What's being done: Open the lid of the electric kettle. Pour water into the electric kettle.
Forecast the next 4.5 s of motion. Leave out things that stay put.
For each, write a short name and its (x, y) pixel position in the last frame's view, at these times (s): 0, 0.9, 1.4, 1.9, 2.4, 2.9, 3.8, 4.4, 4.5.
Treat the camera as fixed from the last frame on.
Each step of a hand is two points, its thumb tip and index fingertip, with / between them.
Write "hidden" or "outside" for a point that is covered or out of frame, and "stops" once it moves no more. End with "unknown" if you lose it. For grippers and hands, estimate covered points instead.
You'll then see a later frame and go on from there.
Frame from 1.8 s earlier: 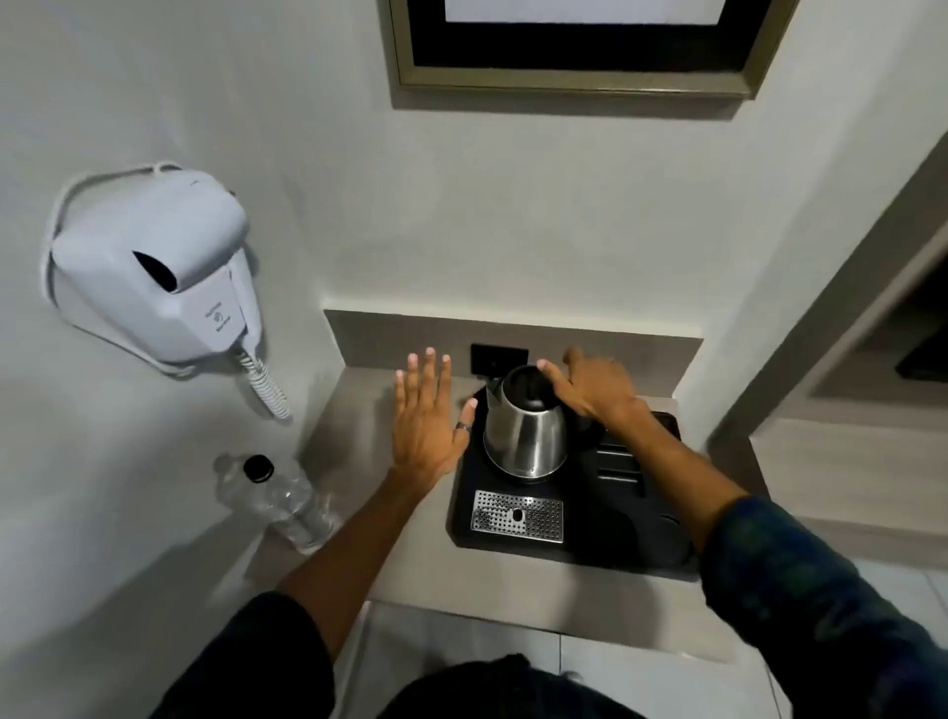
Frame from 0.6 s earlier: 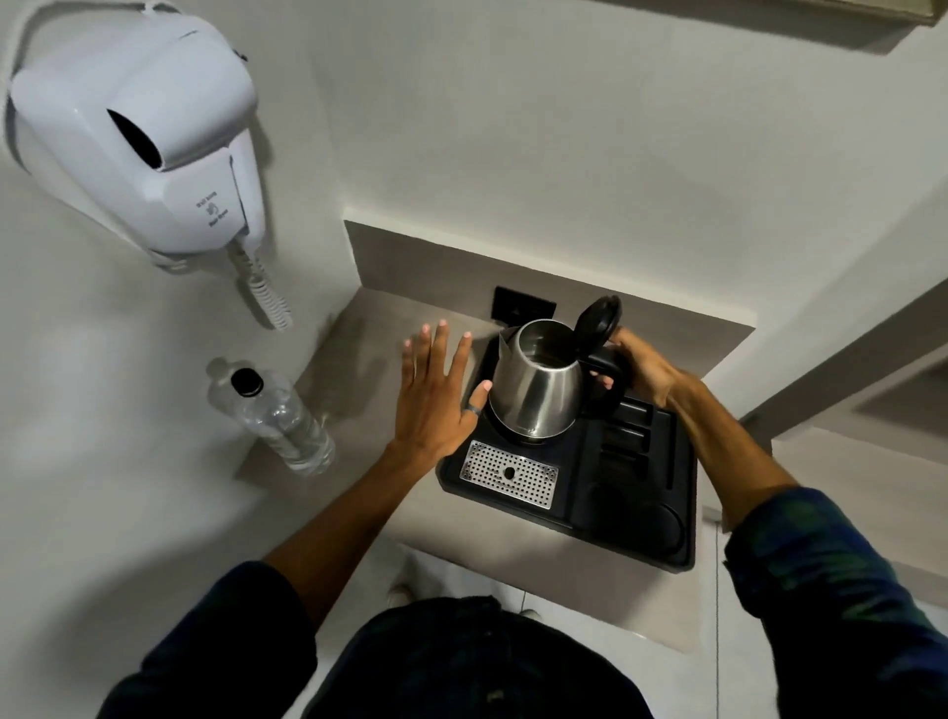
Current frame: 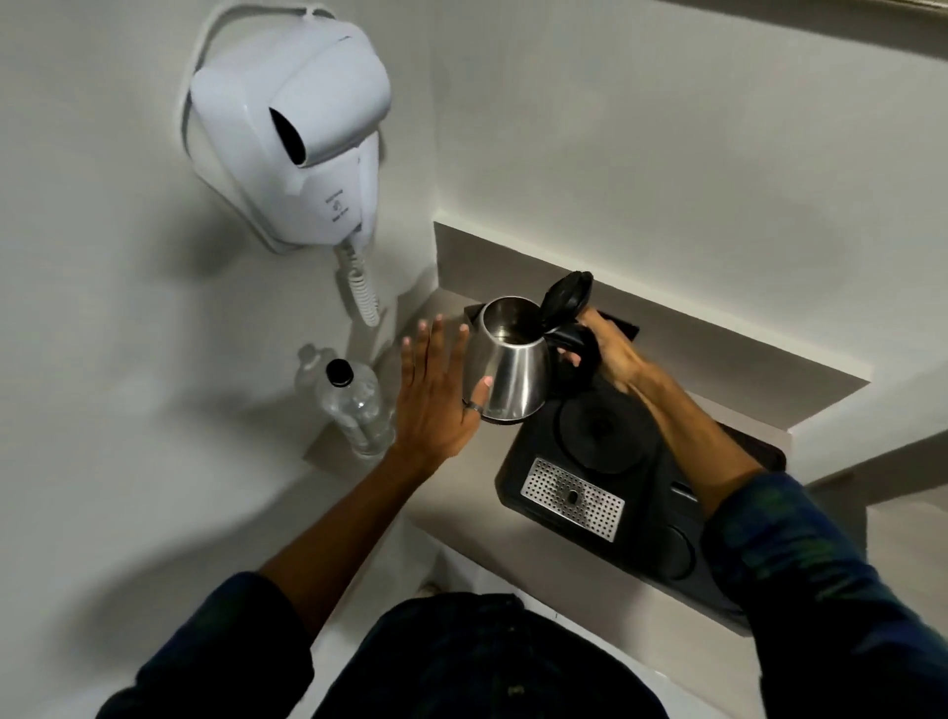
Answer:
stainless steel electric kettle: (514, 360) (461, 383) stops
clear plastic water bottle: (358, 411) (358, 411) (358, 411) (358, 411) (358, 411) (362, 393) (392, 396) stops
small black bottle cap: (339, 372) (339, 372) (339, 369) (379, 410) (412, 444) (441, 473) stops
left hand: (482, 377)/(456, 325) (453, 376)/(421, 330) (342, 384)/(327, 358) (411, 383)/(396, 350) (457, 471)/(449, 429) (400, 401)/(339, 372) (404, 430)/(393, 385) (422, 426)/(403, 363) (424, 425)/(403, 365)
right hand: (568, 303)/(560, 345) (516, 377)/(513, 315) (513, 377)/(521, 316) (518, 379)/(525, 319) (502, 376)/(528, 324) (504, 374)/(530, 326) stops

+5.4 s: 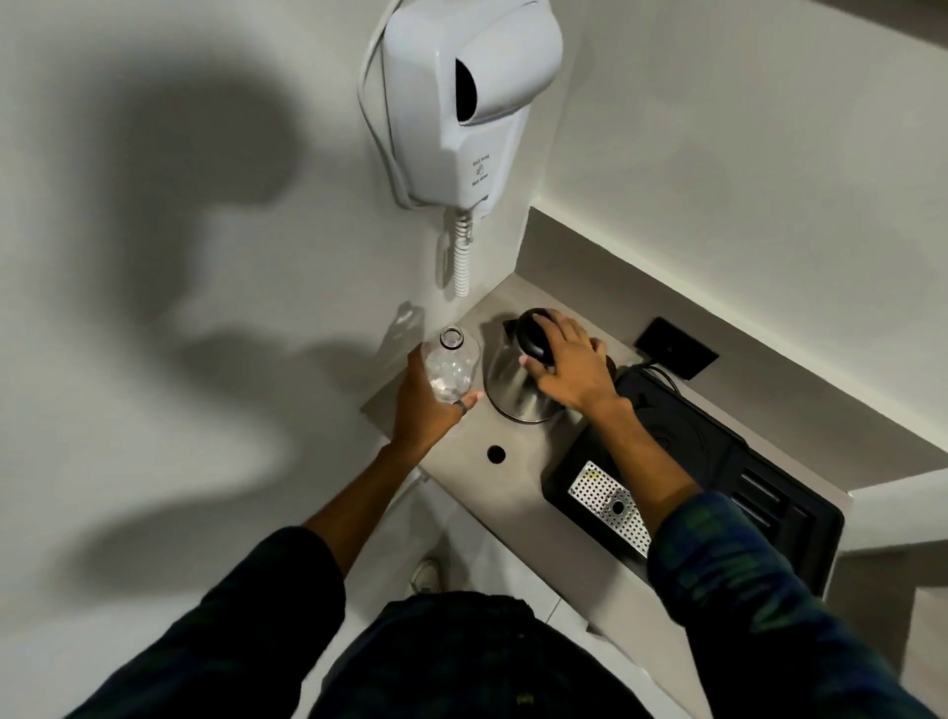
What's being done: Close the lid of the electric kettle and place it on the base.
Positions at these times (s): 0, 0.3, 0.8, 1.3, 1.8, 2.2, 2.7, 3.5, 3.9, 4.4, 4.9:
stainless steel electric kettle: (521, 371) (524, 370) (526, 370) (528, 367) (528, 367) (528, 367) (551, 367) (551, 364) (634, 383) (695, 435) (691, 434)
small black bottle cap: (496, 454) (496, 454) (502, 455) (480, 403) (451, 335) stops
left hand: (482, 399)/(428, 347) (478, 470)/(442, 427) (496, 456)/(505, 443) (537, 429)/(534, 403) (462, 337)/(444, 328) (489, 352)/(436, 310) (544, 360)/(531, 308) (567, 379)/(553, 328) (610, 365)/(592, 309) (619, 394)/(609, 344) (635, 400)/(626, 352)
right hand: (526, 359)/(538, 317) (537, 331)/(567, 324) (536, 334)/(563, 327) (544, 332)/(575, 314) (548, 358)/(573, 327) (549, 347)/(577, 333) (541, 330)/(560, 340) (598, 327)/(592, 365) (718, 346)/(710, 395) (798, 419)/(781, 458) (779, 446)/(797, 434)

